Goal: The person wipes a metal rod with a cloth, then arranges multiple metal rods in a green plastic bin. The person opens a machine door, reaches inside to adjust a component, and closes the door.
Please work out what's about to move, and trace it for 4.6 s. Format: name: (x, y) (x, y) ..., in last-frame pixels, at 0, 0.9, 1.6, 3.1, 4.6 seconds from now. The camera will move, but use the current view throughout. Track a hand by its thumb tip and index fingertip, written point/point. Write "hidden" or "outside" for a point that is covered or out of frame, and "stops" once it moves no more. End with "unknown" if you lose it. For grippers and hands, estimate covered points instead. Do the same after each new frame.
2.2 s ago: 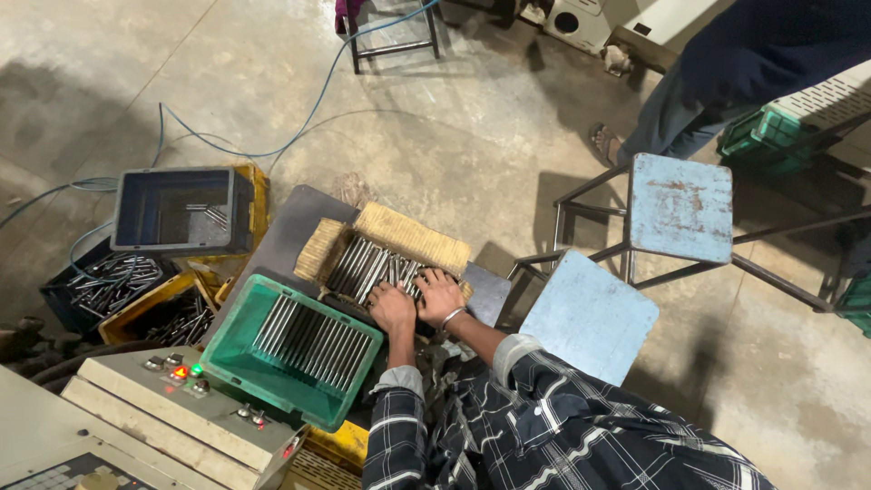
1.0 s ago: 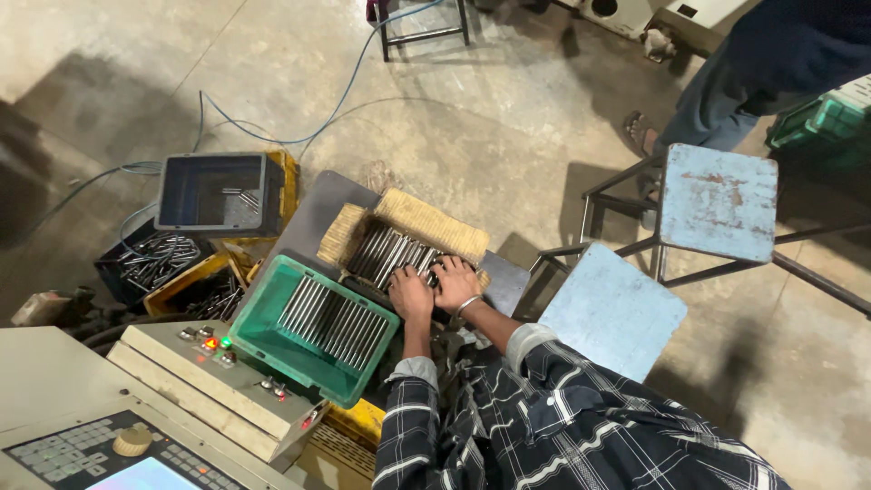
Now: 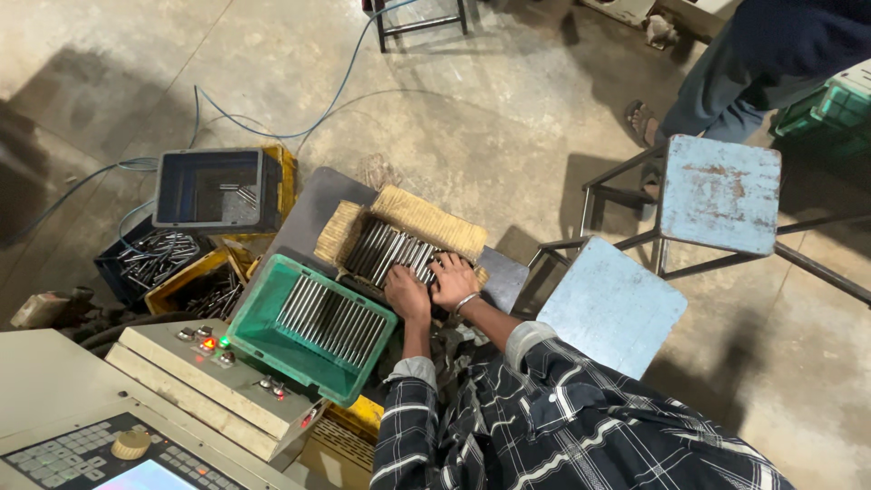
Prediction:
left hand: (414, 269)/(407, 273) (423, 269)/(405, 266) (427, 271)/(407, 269) (416, 266)/(407, 268) (407, 261)/(400, 247)

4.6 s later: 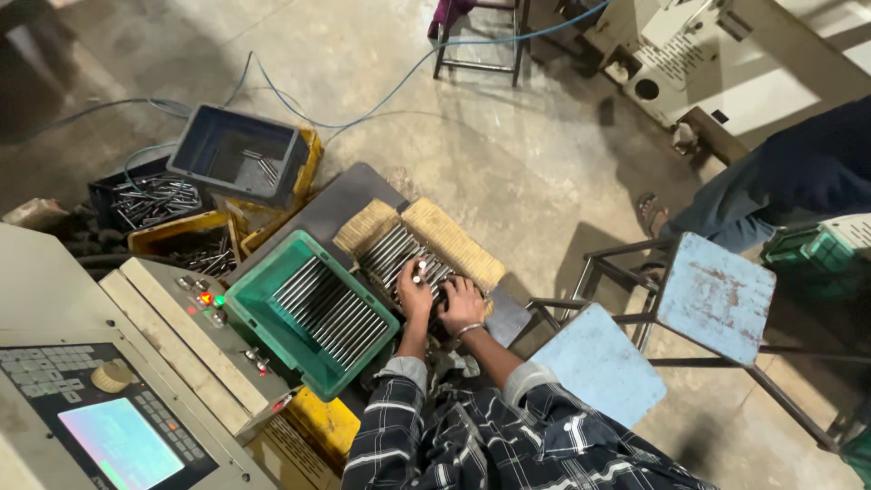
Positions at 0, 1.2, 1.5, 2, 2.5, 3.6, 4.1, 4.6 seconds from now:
steel rod: (416, 279) (402, 277) (409, 266) (398, 271) (416, 263) (421, 277) (418, 286) (418, 270)
left hand: (421, 273)/(419, 258) (416, 265)/(416, 262) (419, 258)/(417, 253) (413, 260)/(405, 261) (424, 255)/(421, 250) (427, 269)/(422, 263) (425, 277)/(420, 270) (427, 262)/(421, 260)

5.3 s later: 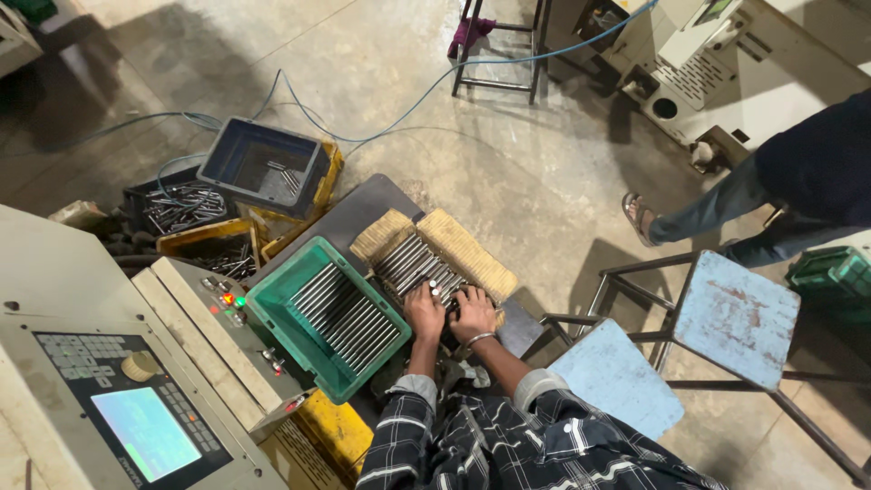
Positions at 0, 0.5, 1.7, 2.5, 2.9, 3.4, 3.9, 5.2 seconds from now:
steel rod: (435, 293) (430, 292) outside outside outside outside outside outside
steel rod: (431, 284) (427, 283) outside outside outside outside outside hidden
left hand: (435, 292)/(430, 286) (436, 289)/(433, 281) outside outside outside outside outside outside
right hand: (453, 316)/(455, 297) (454, 313)/(457, 296) outside outside outside outside outside outside

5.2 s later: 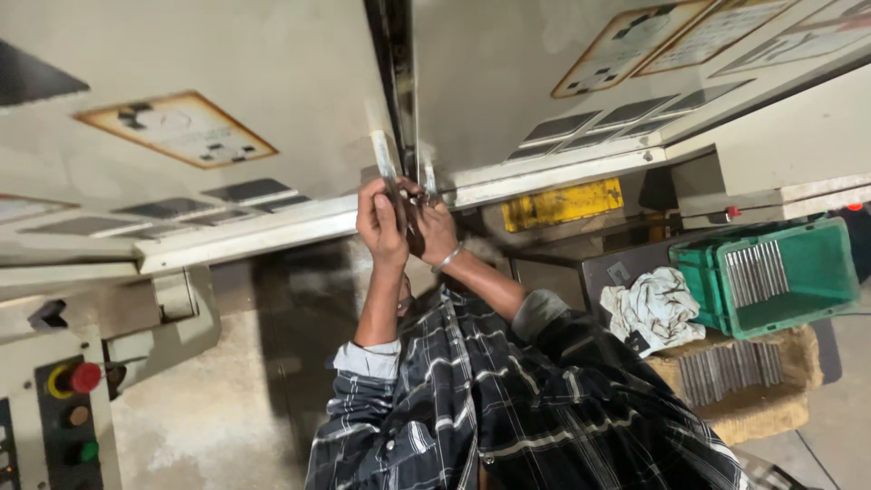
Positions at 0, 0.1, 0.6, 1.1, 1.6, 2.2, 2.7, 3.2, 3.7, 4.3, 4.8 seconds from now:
steel rod: (397, 207) (396, 208) (400, 208) (395, 196) stops

